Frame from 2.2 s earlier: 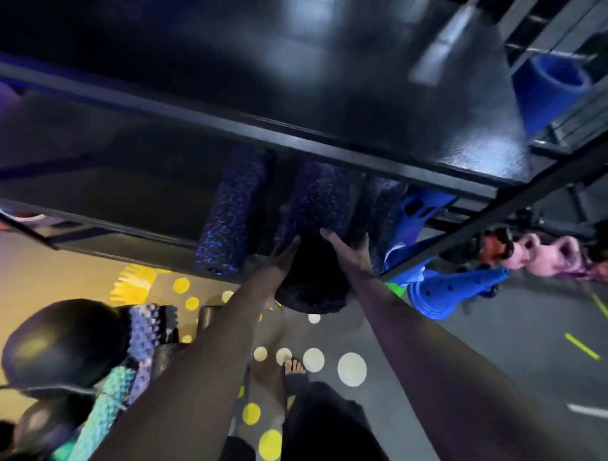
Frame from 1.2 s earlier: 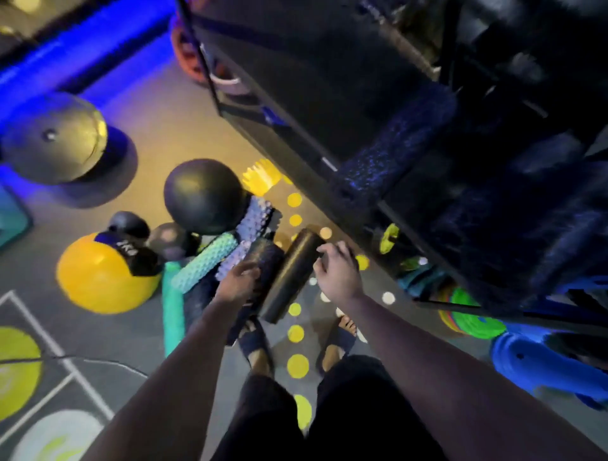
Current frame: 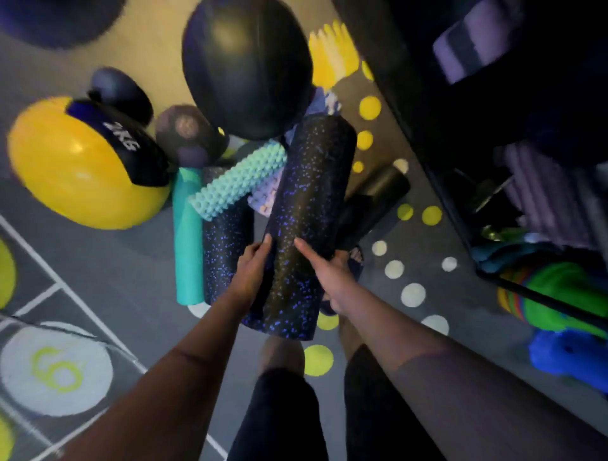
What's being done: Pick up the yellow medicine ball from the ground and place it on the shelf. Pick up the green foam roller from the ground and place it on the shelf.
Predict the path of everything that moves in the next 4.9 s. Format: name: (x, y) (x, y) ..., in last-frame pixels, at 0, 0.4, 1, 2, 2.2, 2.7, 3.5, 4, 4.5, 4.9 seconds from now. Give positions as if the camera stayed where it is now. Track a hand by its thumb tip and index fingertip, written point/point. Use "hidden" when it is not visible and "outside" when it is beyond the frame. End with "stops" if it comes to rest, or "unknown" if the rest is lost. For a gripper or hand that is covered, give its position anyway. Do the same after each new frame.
black foam roller with blue speckles: (306, 228) (598, 46) outside outside outside stops
mint knobbly foam roller: (237, 181) (237, 181) (237, 181) (237, 181) (237, 181) (237, 181) (239, 178) (249, 200) (307, 99) outside
lilac knobbly hollow foam roller: (280, 171) (280, 171) (280, 171) (280, 171) (280, 171) (280, 171) (280, 171) (298, 180) (547, 124) hidden
left hand: (267, 238)/(271, 250) outside outside outside outside (218, 329)/(211, 314) (245, 196)/(222, 162) (255, 238)/(228, 224) (400, 136)/(321, 151) unknown

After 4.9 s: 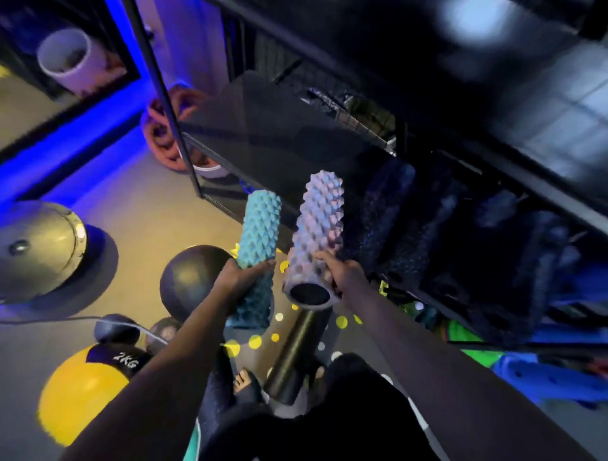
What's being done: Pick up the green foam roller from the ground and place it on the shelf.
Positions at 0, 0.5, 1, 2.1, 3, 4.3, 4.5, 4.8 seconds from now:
mint knobbly foam roller: (255, 259) (279, 234) (337, 216) (420, 245) (459, 247) hidden hidden hidden
lilac knobbly hollow foam roller: (316, 238) (351, 184) (422, 224) (416, 214) stops
left hand: (275, 264)/(264, 274) (296, 231)/(293, 243) (361, 213)/(335, 223) (418, 246)/(413, 242) (402, 253)/(403, 248) (249, 392)/(247, 390) (266, 372)/(267, 372) (278, 377)/(277, 384)
right hand: (316, 258)/(328, 273) (347, 191)/(354, 207) (403, 231)/(430, 241) (417, 266)/(419, 263) (465, 265)/(482, 261) (274, 373)/(299, 372) (279, 362)/(305, 364) (280, 371)/(302, 364)

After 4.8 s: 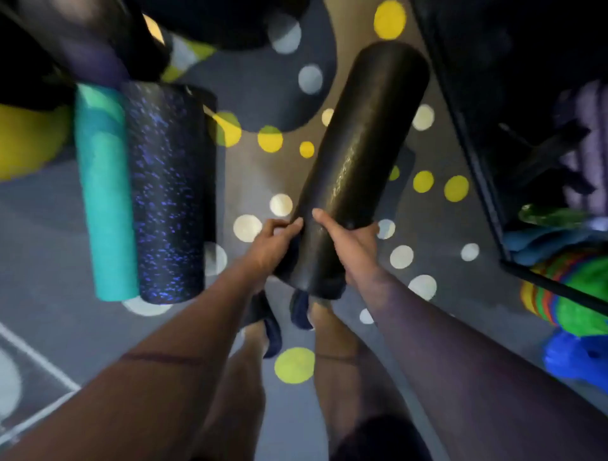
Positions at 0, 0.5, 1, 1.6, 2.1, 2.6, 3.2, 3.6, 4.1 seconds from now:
black foam roller with blue speckles: (167, 193) (167, 193) (167, 193) (167, 193) (167, 193) (167, 193) (167, 193) (119, 219) (151, 210)

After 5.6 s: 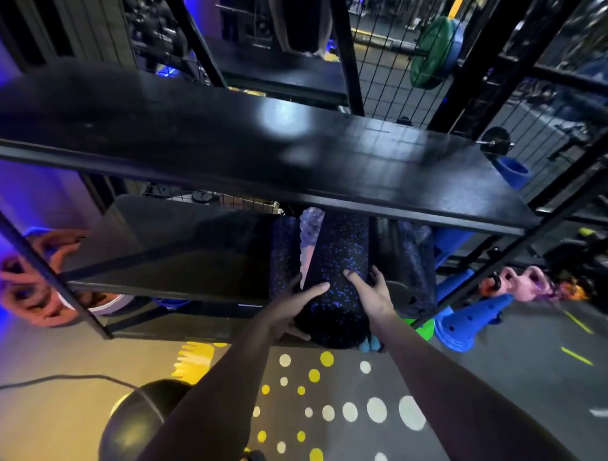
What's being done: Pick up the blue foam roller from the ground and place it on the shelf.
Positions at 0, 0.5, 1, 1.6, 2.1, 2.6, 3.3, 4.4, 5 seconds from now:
black foam roller with blue speckles: (337, 276) (335, 257) (342, 258) stops
smooth teal-green foam roller: outside outside outside outside outside outside outside (324, 335) (272, 298)
left hand: (331, 284)/(319, 275) (342, 256)/(330, 253) (337, 260)/(335, 256) (247, 432)/(216, 445) outside outside outside (356, 356)/(333, 354) (294, 303)/(282, 316)
right hand: (344, 271)/(366, 265) (352, 258)/(358, 250) (365, 269)/(357, 259) (288, 361)/(273, 361) outside outside outside (392, 314)/(390, 320) (314, 275)/(315, 278)

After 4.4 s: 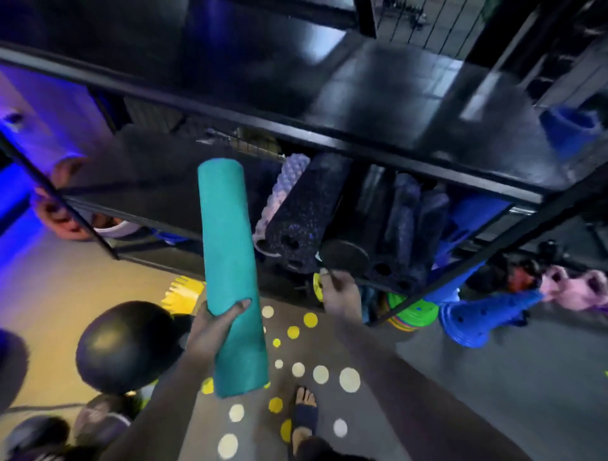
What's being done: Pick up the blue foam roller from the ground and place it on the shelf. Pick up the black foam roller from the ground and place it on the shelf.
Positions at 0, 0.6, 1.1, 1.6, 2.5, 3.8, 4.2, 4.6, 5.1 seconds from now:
lilac knobbly hollow foam roller: (279, 202) (279, 202) (284, 204) (290, 206) (244, 201) (483, 123) (469, 102) (459, 101) (459, 101)
smooth teal-green foam roller: (233, 278) (196, 232) (163, 238) (176, 241) (152, 251) (369, 87) (394, 98) (397, 91) (397, 91)
left hand: (252, 305)/(238, 299) (205, 237)/(204, 251) (166, 247)/(163, 251) (176, 243)/(176, 253) (153, 268)/(157, 276) (405, 94)/(383, 96) (409, 93)/(405, 82) (331, 118)/(338, 111) (292, 243)/(289, 244)
right hand: (322, 271)/(323, 279) (247, 213)/(248, 218) unknown

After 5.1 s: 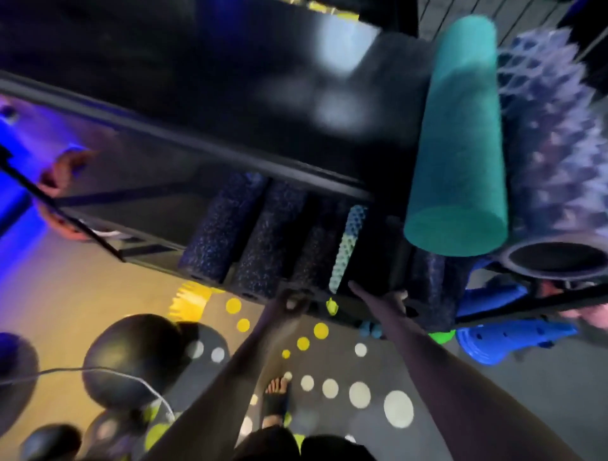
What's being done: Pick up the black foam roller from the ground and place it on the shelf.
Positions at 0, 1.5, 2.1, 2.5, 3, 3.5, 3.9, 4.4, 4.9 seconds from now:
mint knobbly foam roller: (347, 249) (346, 290) (593, 331) outside outside outside hidden hidden hidden
smooth black foam roller: (380, 261) (286, 240) (306, 254) (306, 254) (306, 254) (306, 254) hidden hidden hidden
left hand: (311, 304)/(306, 299) (283, 294)/(283, 295) (396, 367)/(389, 331) outside/(372, 411) outside/(418, 438) outside outside outside (49, 361)/(67, 370)
right hand: (345, 282)/(397, 296) (353, 353)/(364, 339) (562, 451)/(514, 365) outside outside outside/(381, 454) outside (59, 448)/(89, 430) (126, 330)/(145, 329)

